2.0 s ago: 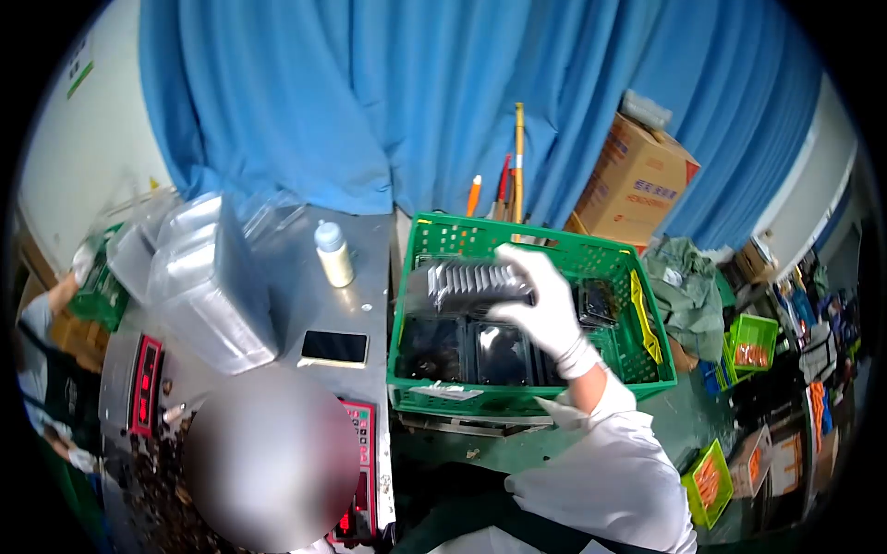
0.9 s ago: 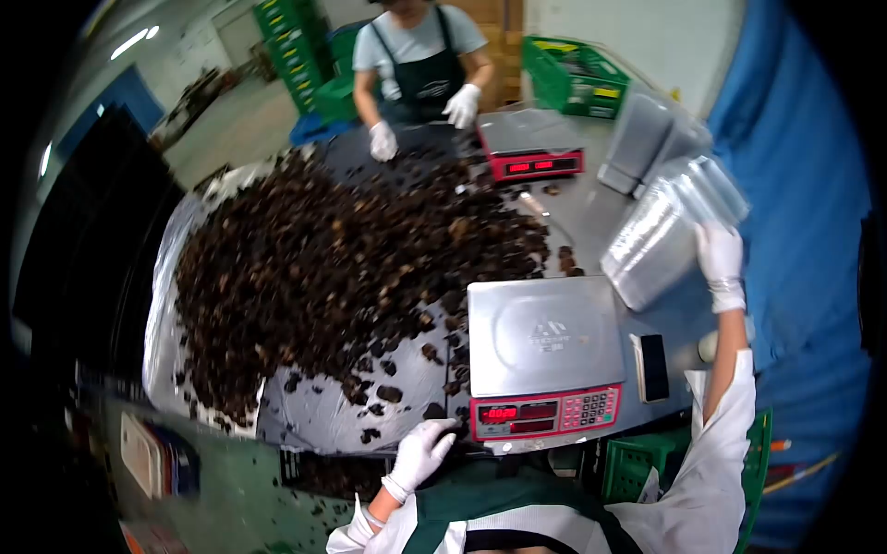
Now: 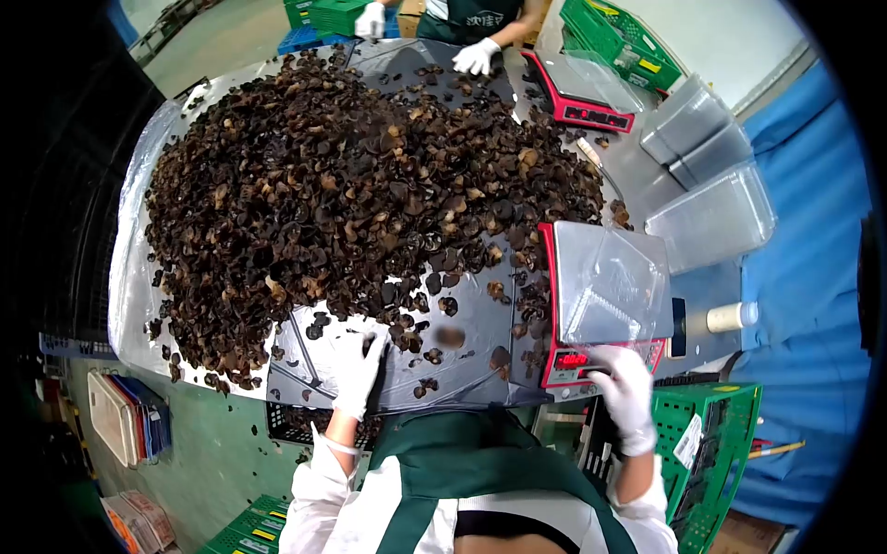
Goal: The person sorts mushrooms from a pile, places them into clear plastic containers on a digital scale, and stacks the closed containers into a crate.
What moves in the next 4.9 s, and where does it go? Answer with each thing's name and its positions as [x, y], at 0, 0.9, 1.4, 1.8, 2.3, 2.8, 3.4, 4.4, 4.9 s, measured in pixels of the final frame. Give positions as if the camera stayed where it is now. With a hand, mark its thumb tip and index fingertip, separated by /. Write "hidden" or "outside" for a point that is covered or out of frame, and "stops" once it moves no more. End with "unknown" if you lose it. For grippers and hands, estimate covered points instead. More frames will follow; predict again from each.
small handful of dark mushrooms: hidden [425, 377] [409, 373] [513, 349] [634, 311] [597, 326] [606, 321] stops
left hand: [383, 344]/[370, 339] [403, 368]/[403, 364] [409, 382]/[407, 369] [502, 378]/[506, 355] [433, 369]/[431, 358] [384, 423]/[372, 416] [309, 264]/[278, 249] [457, 343]/[459, 308] [401, 388]/[394, 371]
right hand: [587, 380]/[597, 355] [482, 360]/[488, 350] [434, 362]/[429, 348] [485, 352]/[466, 338] [657, 302]/[644, 294] [607, 309]/[596, 304] [469, 349]/[466, 345] [480, 327]/[474, 326] [459, 360]/[454, 341]

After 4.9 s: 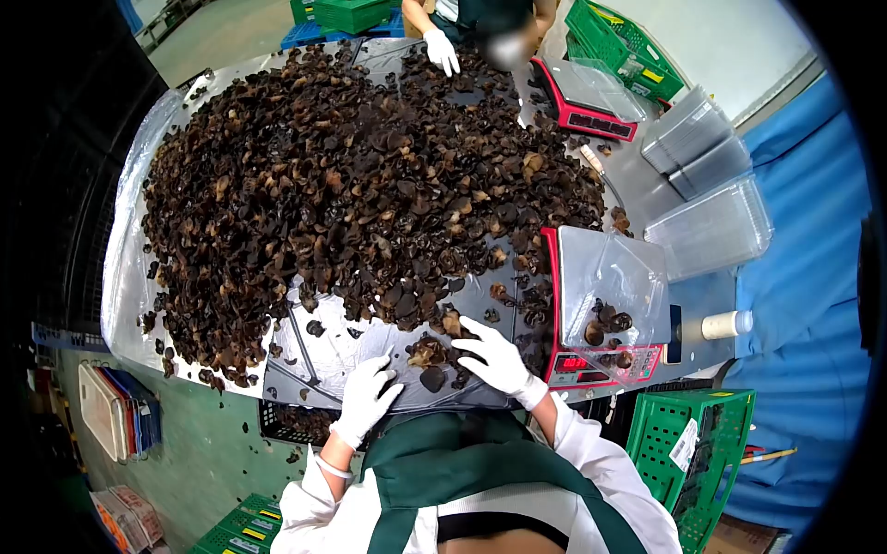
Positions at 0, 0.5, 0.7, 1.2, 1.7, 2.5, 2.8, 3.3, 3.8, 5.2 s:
small bunch of brown mushrooms: [452, 323] [461, 313] [472, 325] [623, 321] [607, 342] [607, 342] [607, 342] [607, 342] hidden hidden
handful of brown and black mushrooms: [430, 355] [433, 352] [422, 355] [420, 352] [403, 362] [461, 355] [478, 352] [492, 364] [614, 329] [612, 330]
left hand: [402, 389]/[395, 371] [418, 357]/[414, 341] [404, 354]/[406, 346] [388, 349]/[405, 341] [383, 351]/[394, 346] [417, 375]/[415, 363] [407, 357]/[407, 352] [422, 350]/[431, 338] [394, 330]/[386, 311] [360, 345]/[359, 333]
right hand: [462, 361]/[457, 342] [473, 316]/[468, 304] [480, 322]/[468, 316] [640, 322]/[640, 309] [451, 357]/[461, 320] [466, 341]/[455, 340] [494, 327]/[464, 325] [494, 343]/[482, 339] [622, 337]/[635, 325] [430, 333]/[422, 316]

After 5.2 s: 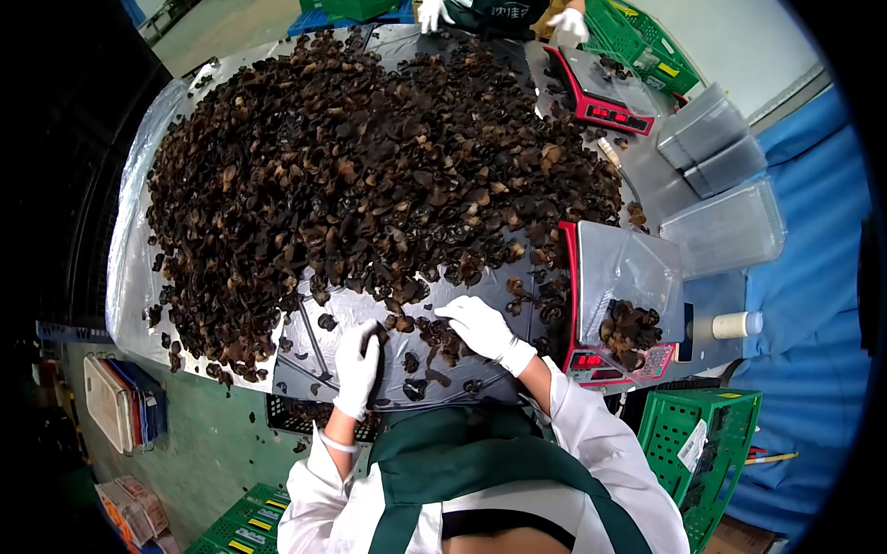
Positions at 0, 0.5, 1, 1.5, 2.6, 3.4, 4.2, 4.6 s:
clear plastic clamshell container: [635, 313] [635, 313] [635, 313] [635, 313] [643, 316] [633, 310] [628, 273] [628, 273]
handful of dark mushrooms: [432, 343] [409, 370] [410, 387] [347, 375] [590, 313] [628, 321] hidden hidden
left hand: [373, 339]/[373, 327] [414, 380]/[405, 352] [419, 389]/[412, 377] [328, 362]/[343, 349] [597, 298]/[607, 285] [433, 348]/[436, 339] [447, 362]/[445, 355] [409, 365]/[404, 355]
right hand: [445, 328]/[437, 311] [460, 327]/[450, 321] [460, 339]/[455, 325] [400, 334]/[389, 316] [682, 328]/[670, 312] [629, 388]/[642, 364] [491, 350]/[484, 338] [507, 334]/[491, 335]

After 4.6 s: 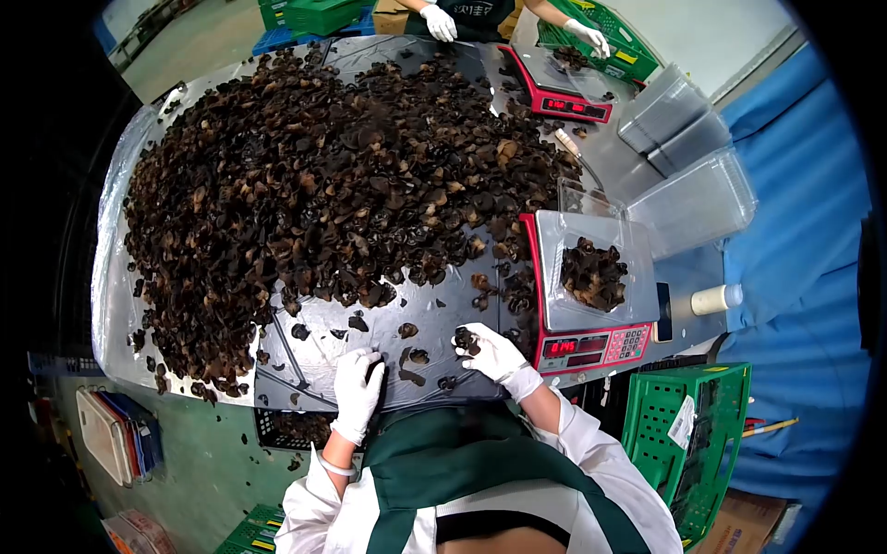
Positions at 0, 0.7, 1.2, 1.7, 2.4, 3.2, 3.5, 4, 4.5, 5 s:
small bunch of black mushrooms: [466, 341] [580, 266] hidden hidden hidden hidden hidden hidden hidden hidden
handful of dark brown mushrooms: hidden hidden hidden [402, 326] [422, 326] [375, 336] [372, 337] [350, 351] [338, 346] [392, 343]
left hand: [381, 367]/[375, 357] [428, 349]/[432, 331] [312, 400]/[301, 399] [373, 353]/[369, 342] [410, 325]/[407, 316] [353, 330]/[355, 328] [356, 333]/[360, 321] [340, 350]/[343, 340] [321, 340]/[327, 335] [384, 353]/[380, 327]
right hand: [475, 328]/[460, 330] [549, 298]/[556, 290] [451, 272]/[461, 237] [436, 341]/[421, 314] [455, 315]/[446, 306] [461, 305]/[455, 305] [425, 336]/[426, 316] [467, 311]/[458, 308] [377, 362]/[363, 342] [409, 311]/[382, 322]

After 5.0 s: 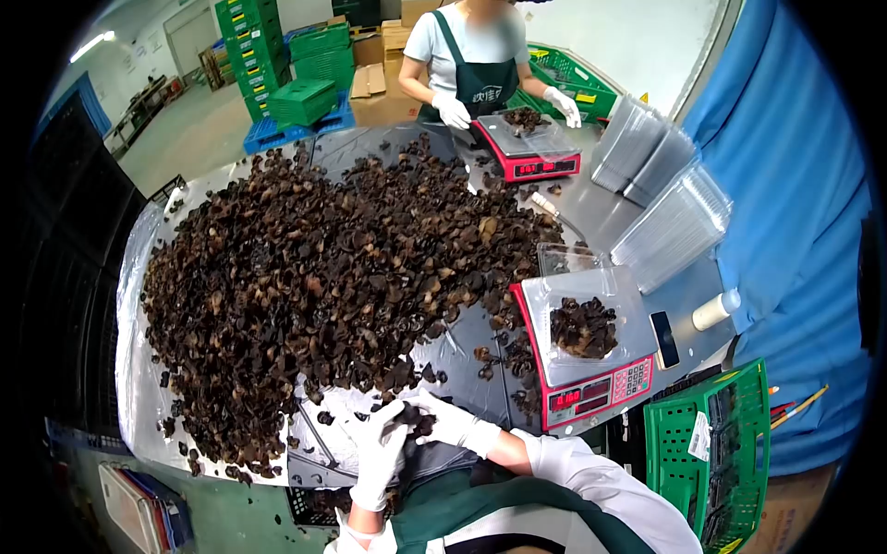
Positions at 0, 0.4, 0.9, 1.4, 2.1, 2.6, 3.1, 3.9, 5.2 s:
handful of dark brown mushrooms: [409, 420] [404, 422] [385, 422] [412, 390] [523, 361] [576, 335] [581, 330] hidden hidden
large brown mushroom piece: hidden hidden hidden hidden hidden hidden hidden [578, 338] [559, 332]
left hand: [401, 429]/[395, 407] [368, 411]/[400, 400] [354, 412]/[374, 395] [381, 381]/[402, 356] [510, 356]/[528, 340] [558, 328]/[578, 316] [558, 336]/[541, 308] [546, 365]/[546, 351] [545, 326]/[545, 322]
right hand: [420, 389]/[398, 402] [397, 432]/[391, 415] [460, 299]/[460, 287] [465, 359]/[465, 331] [556, 378]/[564, 346] [599, 346]/[600, 317] [573, 426]/[559, 405] [611, 353]/[611, 329] [633, 316]/[630, 309]

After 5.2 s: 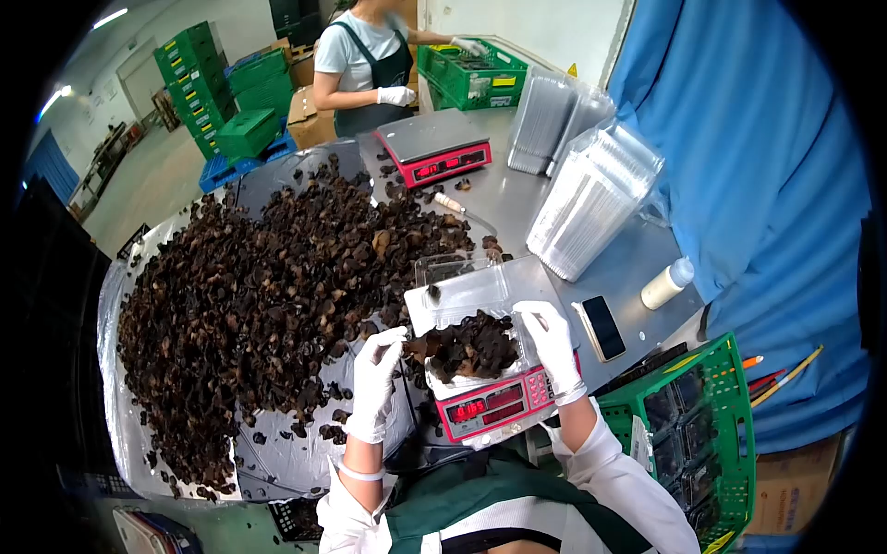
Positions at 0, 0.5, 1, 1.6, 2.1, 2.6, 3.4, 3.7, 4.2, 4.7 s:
clear plastic clamshell container: [467, 327] [467, 327] [467, 327] [467, 327] [467, 327] [467, 327] [467, 327] [467, 327] [470, 324] [477, 347]
large brown mushroom piece: [419, 348] [434, 357] [444, 376] [437, 391] [443, 324] stops
left hand: [401, 343]/[402, 338] [403, 354]/[406, 347] [445, 388]/[441, 376] [417, 399]/[415, 389] [256, 507]/[251, 502] [281, 458]/[278, 446] [409, 394]/[409, 381] [324, 423]/[334, 422] [291, 492]/[272, 482] [416, 375]/[426, 374]
right hand: [522, 317]/[518, 309] [440, 371]/[437, 344] [452, 392]/[447, 363] [436, 395]/[437, 381] [455, 301]/[456, 289] [418, 277]/[417, 269] [432, 386]/[420, 377] [507, 298]/[494, 292] [513, 275]/[510, 266] [523, 365]/[530, 361]

